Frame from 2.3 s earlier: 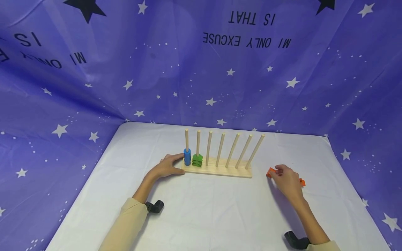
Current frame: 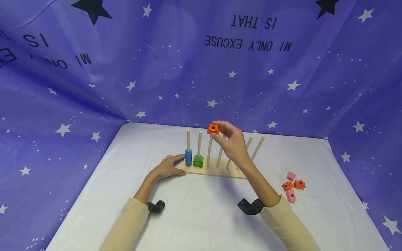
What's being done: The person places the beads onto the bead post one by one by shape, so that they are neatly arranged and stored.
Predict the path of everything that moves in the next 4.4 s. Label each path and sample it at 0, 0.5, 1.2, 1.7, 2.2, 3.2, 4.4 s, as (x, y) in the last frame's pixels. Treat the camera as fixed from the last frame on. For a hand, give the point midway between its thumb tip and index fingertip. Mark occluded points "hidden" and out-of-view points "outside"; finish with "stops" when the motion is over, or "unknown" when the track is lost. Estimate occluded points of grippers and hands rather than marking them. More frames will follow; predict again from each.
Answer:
orange wooden bead: (214, 129) (211, 138) (208, 161) stops
orange wooden bead: (288, 185) (288, 185) (288, 185) (288, 185) (287, 183) (285, 179) (235, 136)
right hand: (210, 129) (210, 138) (206, 163) (217, 167) (276, 179) (281, 179) (235, 137)

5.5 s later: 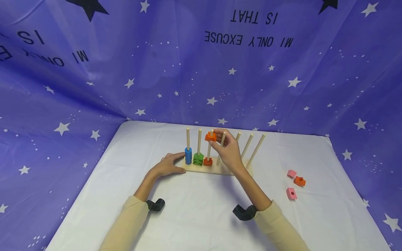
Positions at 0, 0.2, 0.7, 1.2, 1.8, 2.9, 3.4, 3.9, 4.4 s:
orange wooden bead: (211, 137) (209, 148) (208, 158) stops
orange wooden bead: (300, 181) (300, 181) (300, 181) (300, 181) (301, 181) (257, 143) (217, 127) (211, 135) (209, 153)
right hand: (210, 137) (208, 149) (211, 159) (256, 170) (300, 180) (255, 144) (214, 128) (209, 135) (207, 154)

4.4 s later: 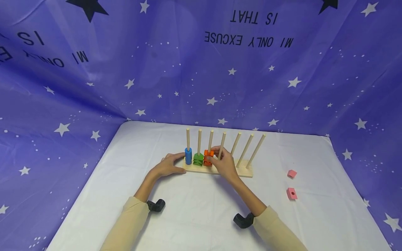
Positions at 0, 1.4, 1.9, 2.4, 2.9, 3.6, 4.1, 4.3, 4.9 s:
pink wooden bead: (292, 194) (292, 192) (289, 189) (266, 168) (234, 137) (224, 134) (219, 158) (218, 161) (218, 164)
right hand: (208, 154) (289, 192) (288, 191) (265, 169) (234, 138) (225, 134) (219, 158) (218, 162) (223, 164)

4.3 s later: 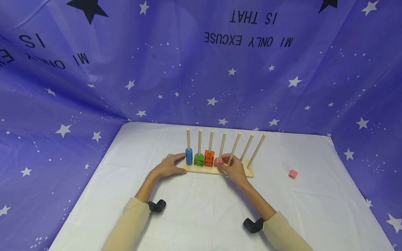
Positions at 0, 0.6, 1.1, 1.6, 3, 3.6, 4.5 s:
pink wooden bead: (293, 174) (293, 174) (293, 173) (292, 172) (256, 141) (228, 132) (224, 135)
right hand: (218, 162) (224, 165) (286, 168) (294, 173) (254, 143) (227, 132) (222, 135)

